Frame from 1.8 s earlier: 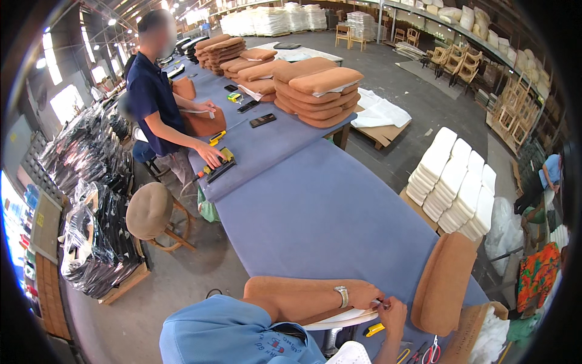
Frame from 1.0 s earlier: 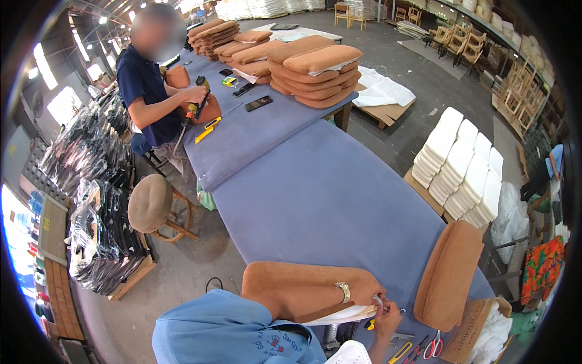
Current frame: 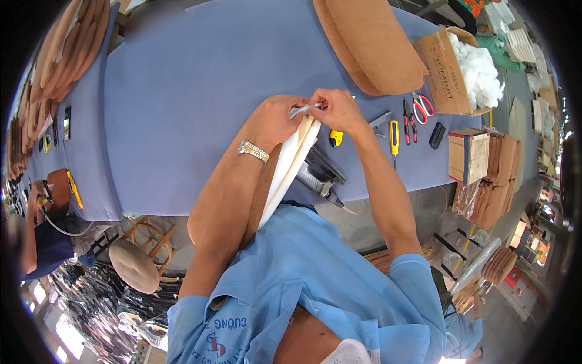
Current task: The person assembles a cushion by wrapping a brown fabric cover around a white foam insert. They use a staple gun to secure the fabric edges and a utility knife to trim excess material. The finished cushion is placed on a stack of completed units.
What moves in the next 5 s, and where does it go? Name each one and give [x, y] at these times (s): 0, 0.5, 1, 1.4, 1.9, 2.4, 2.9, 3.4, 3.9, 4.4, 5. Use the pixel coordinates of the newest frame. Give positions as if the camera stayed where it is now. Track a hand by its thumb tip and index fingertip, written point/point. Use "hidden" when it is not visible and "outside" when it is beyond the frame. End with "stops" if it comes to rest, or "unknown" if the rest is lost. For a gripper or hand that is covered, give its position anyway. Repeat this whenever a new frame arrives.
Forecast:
brown cushion with white foam insert: [259, 173] [260, 170] [247, 167] [240, 172] [227, 193] [229, 175] [230, 172] [230, 177] [229, 153] [220, 148] [228, 137]
left hand: [300, 113]/[300, 104] [306, 116]/[307, 107] [252, 110]/[256, 91] [230, 117]/[225, 93] [256, 138]/[247, 120] [268, 129]/[271, 118] [283, 136]/[284, 128] [244, 179]/[230, 161] [170, 214]/[168, 199] [163, 205]/[163, 193] [183, 198]/[164, 188]
right hand: [312, 110]/[314, 106] [316, 110]/[322, 110] [315, 96]/[307, 101] [274, 81]/[251, 73] [283, 102]/[266, 96] [290, 95]/[274, 87] [281, 102]/[281, 91] [296, 81]/[294, 71] [291, 62]/[289, 53] [279, 92]/[278, 80] [290, 89]/[287, 82]

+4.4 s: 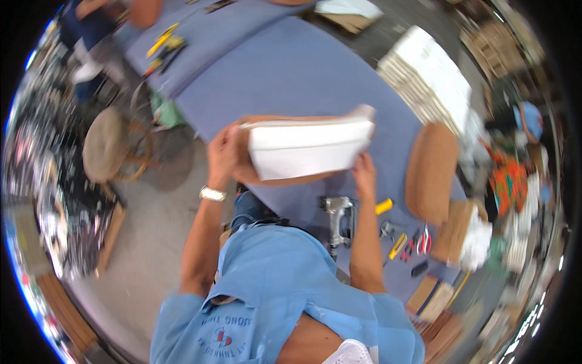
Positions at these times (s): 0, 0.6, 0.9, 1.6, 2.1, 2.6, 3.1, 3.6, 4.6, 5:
brown cushion with white foam insert: [302, 148] [317, 148] [330, 144] [335, 143] [312, 139] [328, 148] [353, 160] [341, 203] [276, 164] [268, 149]
left hand: [236, 128]/[240, 124] [273, 141]/[264, 120] [310, 147]/[307, 106] [341, 126]/[334, 102] [291, 109]/[281, 105] [289, 141]/[283, 128] [236, 141]/[257, 148] [235, 131]/[249, 137] [210, 67]/[219, 85] [218, 63]/[230, 79]
right hand: [358, 158]/[361, 152] [363, 163]/[363, 158] [362, 166]/[363, 161] [359, 172]/[360, 168] [351, 178]/[351, 174] [364, 166]/[349, 152] [434, 181]/[424, 162] [419, 250]/[410, 228] [361, 232]/[355, 210] [346, 198]/[341, 185]

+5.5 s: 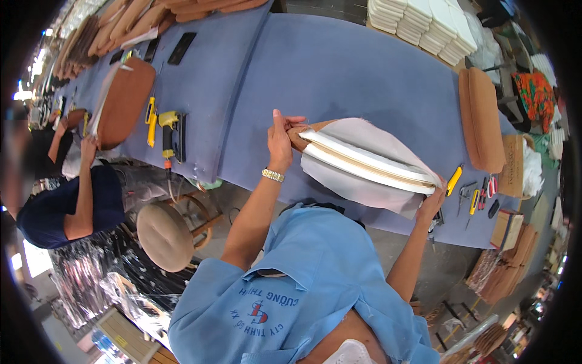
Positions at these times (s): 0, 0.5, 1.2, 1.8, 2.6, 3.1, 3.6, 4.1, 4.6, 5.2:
brown cushion with white foam insert: [364, 166] [361, 159] [360, 154] [389, 179] [407, 191] [403, 190] [401, 187] [401, 187] [401, 187] [406, 191]
left hand: [274, 110]/[302, 120] [293, 121]/[296, 113] [266, 99]/[283, 104] [334, 152]/[347, 130] [352, 181]/[360, 156] [348, 181]/[351, 156] [350, 181]/[349, 156] [350, 185]/[353, 158] [350, 188]/[358, 165] [335, 183]/[346, 168]
right hand: [443, 183]/[436, 176] [422, 182]/[426, 171] [428, 171]/[422, 168] [433, 194]/[431, 187] [379, 176]/[379, 163] [369, 176]/[370, 165] [370, 173]/[371, 164] [381, 169]/[377, 157] [376, 170]/[374, 163] [364, 172]/[369, 169]

